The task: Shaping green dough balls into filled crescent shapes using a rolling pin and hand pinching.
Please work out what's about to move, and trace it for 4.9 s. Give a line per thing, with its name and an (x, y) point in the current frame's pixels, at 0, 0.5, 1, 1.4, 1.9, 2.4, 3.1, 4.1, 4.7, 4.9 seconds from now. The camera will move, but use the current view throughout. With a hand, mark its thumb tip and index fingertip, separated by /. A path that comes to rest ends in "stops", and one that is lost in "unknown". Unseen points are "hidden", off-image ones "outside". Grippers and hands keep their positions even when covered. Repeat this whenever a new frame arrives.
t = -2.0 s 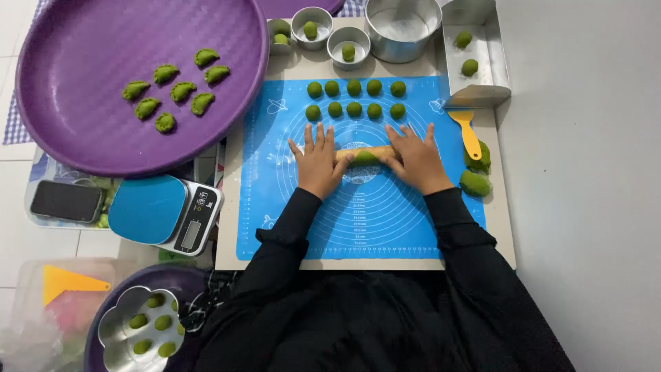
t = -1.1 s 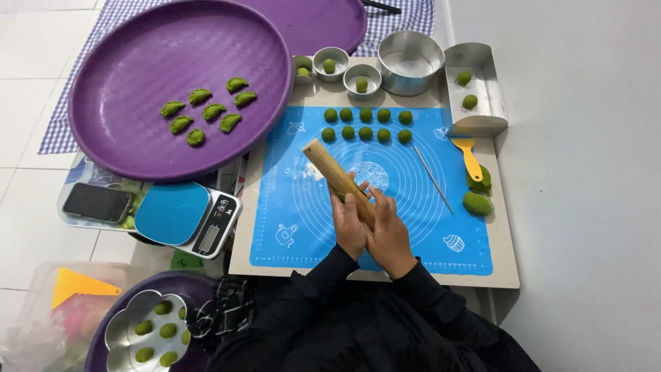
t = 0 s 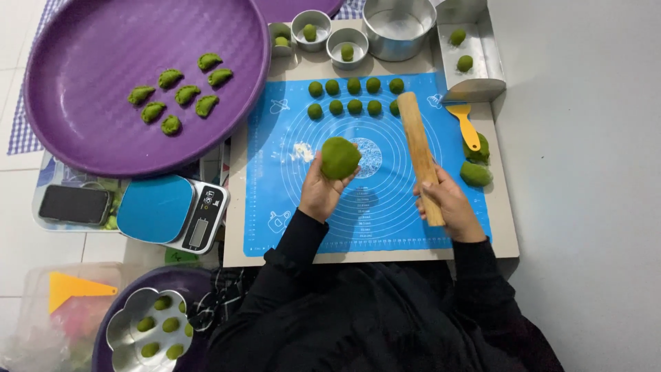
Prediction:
wooden rolling pin: (421, 159) (437, 119) (417, 127) stops
flattened green dough wrapper: (340, 158) (371, 161) (373, 162) (365, 164) stops
yellow scraper with handle: (466, 124) (466, 124) (472, 120) (481, 116) (505, 150) (483, 157) (489, 171) (449, 133) stops
small piece of green filling: hidden hidden hidden hidden hidden hidden hidden (460, 158) (392, 157) (363, 157)
left hand: (317, 149)/(339, 141) (377, 171)/(381, 152) (379, 182)/(373, 155) (377, 180)/(374, 153) (377, 180)/(373, 153) (376, 179)/(373, 153) (375, 181)/(370, 154) (362, 170)/(346, 149) (356, 168)/(362, 157) (363, 172)/(358, 154)
right hand: (427, 182)/(423, 165) (434, 149)/(446, 122) (476, 144)/(482, 133) (486, 131)/(493, 127) (514, 137)/(529, 129) (494, 140)/(495, 138) (500, 153)/(509, 152) (454, 176)/(450, 164) (435, 147)/(437, 146) (366, 146)/(361, 141)

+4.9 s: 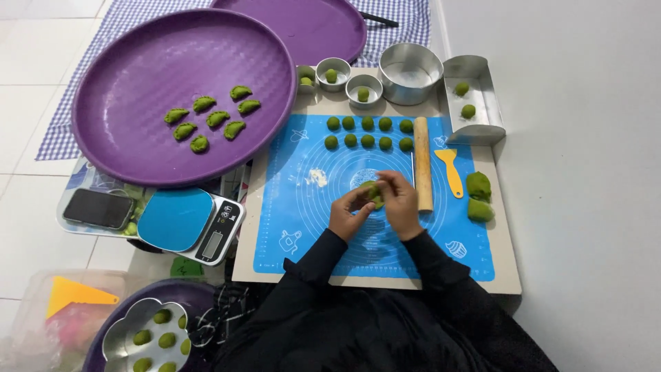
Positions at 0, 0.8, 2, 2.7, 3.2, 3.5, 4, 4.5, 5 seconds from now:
left hand: (374, 203)/(370, 187) (367, 201)/(369, 198) (370, 198)/(371, 202) (361, 197)/(368, 187) (365, 196)/(367, 189) (361, 193)/(363, 188) (357, 190)/(357, 187) (366, 197)/(370, 187) (363, 193)/(366, 188)
right hand: (379, 179)/(376, 174) (370, 191)/(365, 187) (373, 188)/(370, 190) (367, 190)/(364, 181) (371, 189)/(368, 183) (365, 193)/(364, 188) (366, 198)/(366, 190) (365, 198)/(365, 187) (370, 195)/(366, 187)

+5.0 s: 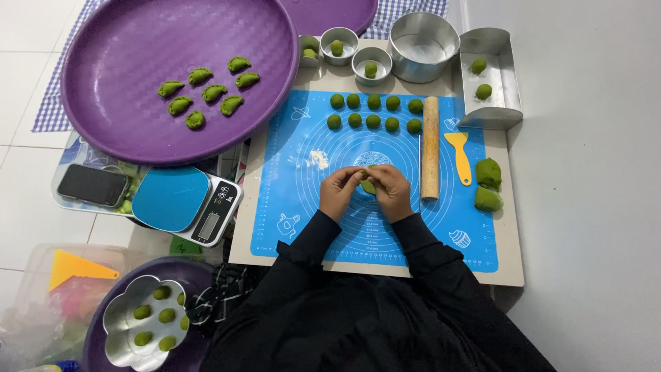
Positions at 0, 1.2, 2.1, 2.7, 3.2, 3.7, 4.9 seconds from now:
small piece of green filling: (365, 172) (364, 174) (363, 177) (365, 173) (359, 177) (354, 180) (381, 182)
left hand: (360, 174)/(363, 168) (363, 181)/(364, 165) (355, 174)/(366, 170) (359, 177)/(368, 175) (370, 190)/(374, 178) (349, 176)/(355, 155) (358, 178)/(357, 170)
right hand: (367, 176)/(363, 168) (367, 174)/(367, 167) (361, 177)/(362, 172) (361, 179)/(366, 175) (364, 179)/(368, 173) (357, 182)/(358, 174) (385, 183)/(374, 172)

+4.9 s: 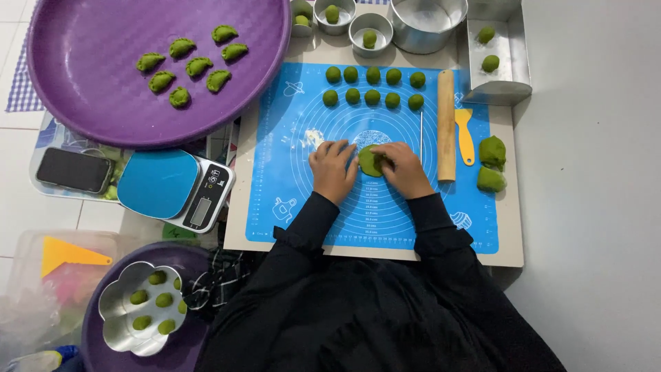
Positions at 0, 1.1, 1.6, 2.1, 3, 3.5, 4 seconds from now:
small piece of green filling: (380, 159) hidden hidden hidden (364, 157) hidden hidden
left hand: (356, 156)/(355, 147) (357, 159)/(356, 148) (362, 154)/(362, 149) (366, 147)/(368, 148) (359, 146)/(369, 141) (363, 151)/(365, 138) (369, 159)/(369, 142)
right hand: (384, 161)/(372, 149) (376, 161)/(370, 135) (372, 165)/(369, 147) (377, 163)/(374, 151) (375, 153)/(374, 147) (373, 152)/(376, 139) (374, 152)/(374, 151)

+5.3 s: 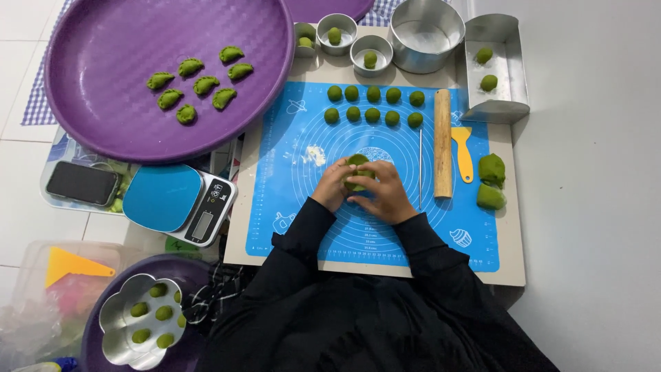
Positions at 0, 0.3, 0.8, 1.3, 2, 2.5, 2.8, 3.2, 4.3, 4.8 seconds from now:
left hand: (353, 165)/(360, 160) (356, 164)/(360, 160) (355, 162)/(358, 156) (359, 167)/(365, 161) (359, 166)/(371, 170) (374, 181)/(369, 155) (370, 173)/(372, 162) (368, 168)/(372, 161) (365, 166)/(369, 159) (372, 174)/(373, 159)
right hand: (346, 196)/(347, 178) (348, 185)/(351, 183) (352, 189)/(356, 179) (359, 177)/(364, 172) (361, 177)/(364, 172) (365, 172)/(369, 170) (369, 169)/(376, 167) (372, 167)/(374, 164) (369, 162)/(367, 154) (370, 166)/(372, 165)

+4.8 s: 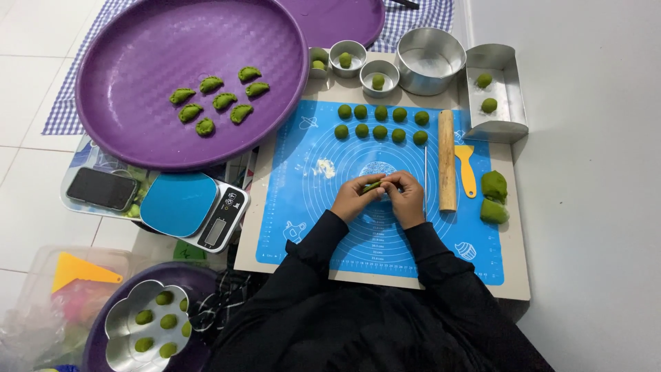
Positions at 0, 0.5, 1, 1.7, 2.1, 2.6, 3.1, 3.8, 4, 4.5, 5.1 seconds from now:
left hand: (382, 190)/(383, 176) (374, 179)/(379, 173) (373, 181)/(376, 173) (371, 178)/(377, 176) (376, 187)/(377, 180) (380, 196)/(381, 182) (379, 194)/(382, 185) (380, 189)/(380, 177) (379, 189)/(379, 179) (375, 181)/(374, 171) (364, 173)/(368, 169)
right hand: (380, 181)/(382, 181) (380, 180)/(382, 178) (385, 175)/(384, 165) (384, 177)/(384, 165) (381, 178)/(380, 179) (379, 179)/(378, 180) (372, 185)/(373, 183) (379, 179)/(374, 174) stops

